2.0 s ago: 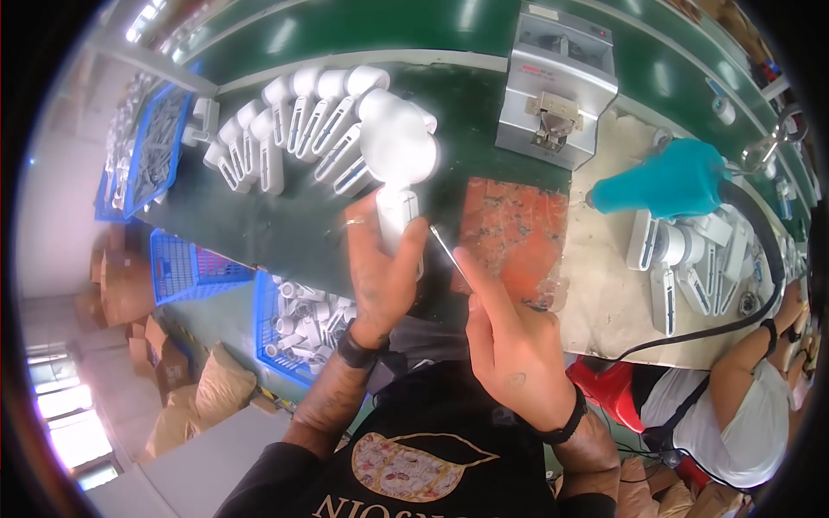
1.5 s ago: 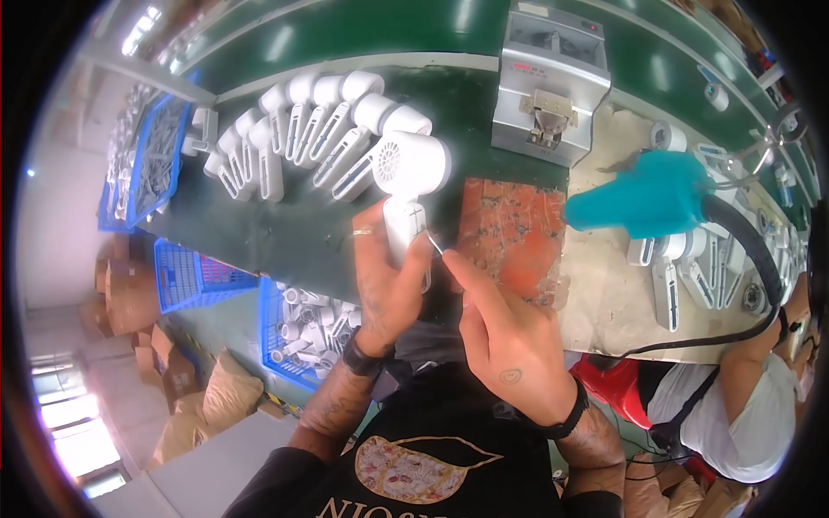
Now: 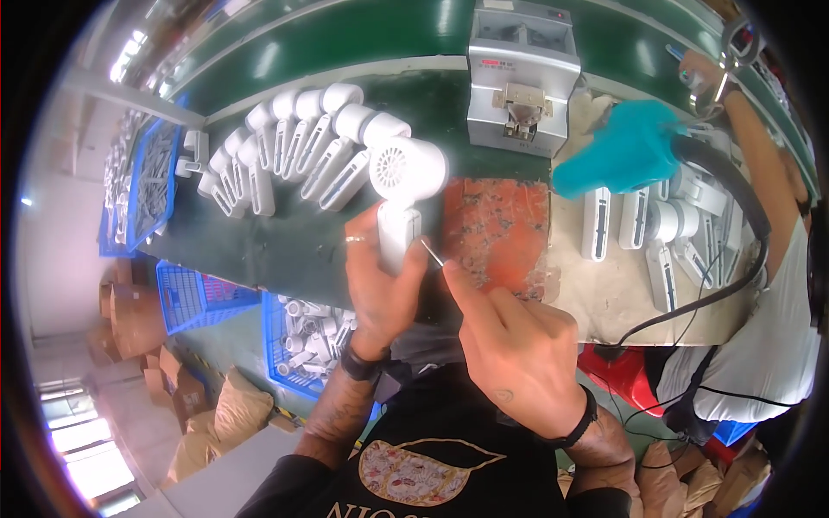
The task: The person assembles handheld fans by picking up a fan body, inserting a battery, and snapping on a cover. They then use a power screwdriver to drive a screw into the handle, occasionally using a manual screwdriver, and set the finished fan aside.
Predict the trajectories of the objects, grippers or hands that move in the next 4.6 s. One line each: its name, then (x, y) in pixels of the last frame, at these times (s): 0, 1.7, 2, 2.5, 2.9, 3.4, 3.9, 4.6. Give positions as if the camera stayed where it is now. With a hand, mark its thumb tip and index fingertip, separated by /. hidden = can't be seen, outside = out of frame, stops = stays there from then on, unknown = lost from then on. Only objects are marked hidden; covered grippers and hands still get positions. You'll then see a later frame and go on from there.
white handheld fan: (404, 202) (468, 222) (555, 230) (553, 230) (552, 228) (547, 227) (491, 222) (389, 158)
teal power screwdriver: (619, 155) (655, 188) (702, 284) (649, 234) (634, 221) (629, 211) (704, 351) (690, 377)
thin manual screwdriver: (434, 254) hidden (529, 172) (529, 172) (529, 172) (529, 172) (529, 172) hidden
left hand: (412, 243)/(384, 209) (453, 245)/(444, 199) (530, 246)/(544, 201) (534, 240)/(551, 209) (534, 240)/(549, 215) (531, 237)/(543, 208) (470, 258)/(469, 222) (596, 207)/(570, 184)
right hand: (483, 318)/(457, 270) (610, 178)/(625, 139) (740, 300)/(680, 215) (653, 255)/(616, 181) (641, 224)/(598, 182) (614, 213)/(589, 201) (742, 396)/(692, 319) (696, 420)/(655, 339)

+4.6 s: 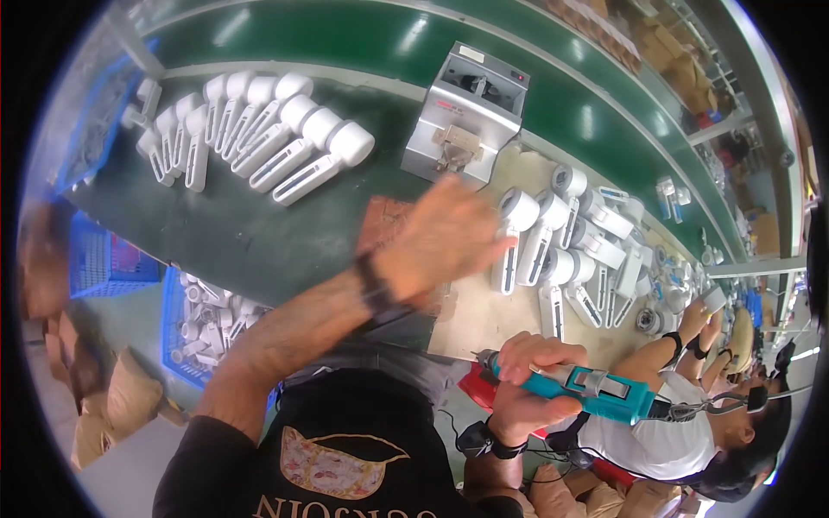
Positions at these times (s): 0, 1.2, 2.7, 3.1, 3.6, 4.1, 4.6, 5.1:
white handheld fan: (513, 236) (457, 257) (447, 246) (448, 244) (439, 241) (449, 243) (446, 243) (450, 273)
teal power screwdriver: (573, 386) (575, 190) (530, 198) (522, 185) (523, 119) (544, 222) (530, 227) (556, 276)
left hand: (500, 245)/(481, 222) (439, 266)/(445, 235) (442, 259)/(446, 231) (441, 256)/(445, 227) (441, 256)/(446, 228) (435, 247)/(446, 225) (435, 250)/(444, 226) (422, 280)/(437, 253)
right hand: (581, 420)/(541, 357) (574, 180)/(534, 151) (506, 187)/(491, 186) (499, 177)/(483, 181) (498, 98)/(481, 108) (531, 221)/(501, 199) (506, 219)/(489, 211) (566, 280)/(516, 252)

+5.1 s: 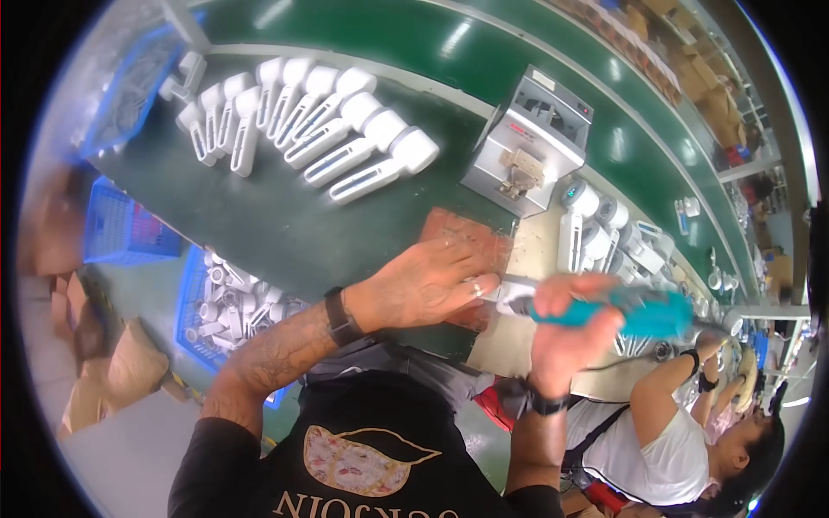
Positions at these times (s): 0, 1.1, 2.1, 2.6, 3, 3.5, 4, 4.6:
white handheld fan: (503, 291) (394, 193) stops
white handheld fan: (573, 221) (584, 226) (510, 279) (485, 257) (500, 257) (496, 259) (496, 255) (479, 259)
teal power screwdriver: (611, 311) (615, 423) (646, 286) (592, 152) (619, 225) (599, 235) (595, 225) (591, 152)
left hand: (474, 294)/(495, 271) (579, 222)/(570, 211) (493, 284)/(495, 258) (497, 279)/(506, 248) stops
right hand: (623, 317)/(576, 283) (600, 446)/(584, 390) (655, 290)/(609, 238) (574, 131)/(553, 134) (605, 207)/(575, 193) (583, 222)/(560, 211) (580, 211)/(551, 209) (576, 133)/(552, 138)

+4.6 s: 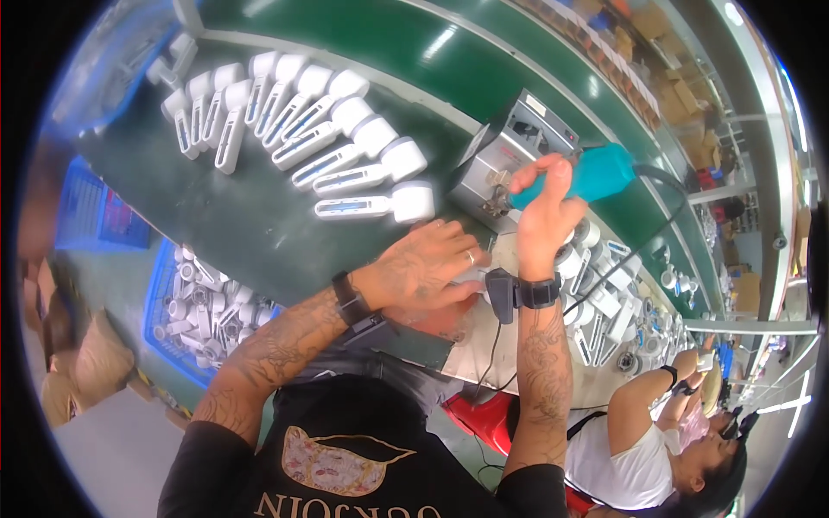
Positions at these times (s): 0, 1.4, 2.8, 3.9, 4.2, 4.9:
white handheld fan: (471, 278) (476, 280) (149, 135) (156, 148) stops
white handheld fan: hidden (548, 243) (548, 243) (541, 243) (541, 247) (482, 298)
teal power screwdriver: (574, 180) (565, 282) (549, 358) (566, 413) (559, 390) (593, 354)
left hand: (472, 286)/(485, 264) (460, 283)/(479, 262) (151, 144)/(142, 144) (545, 256)/(539, 232) (537, 259)/(542, 235) (466, 307)/(478, 282)
right hand: (562, 162)/(538, 164) (547, 278)/(527, 260) (531, 369)/(515, 330) (551, 430)/(535, 378) (543, 402)/(526, 359) (589, 361)/(560, 313)

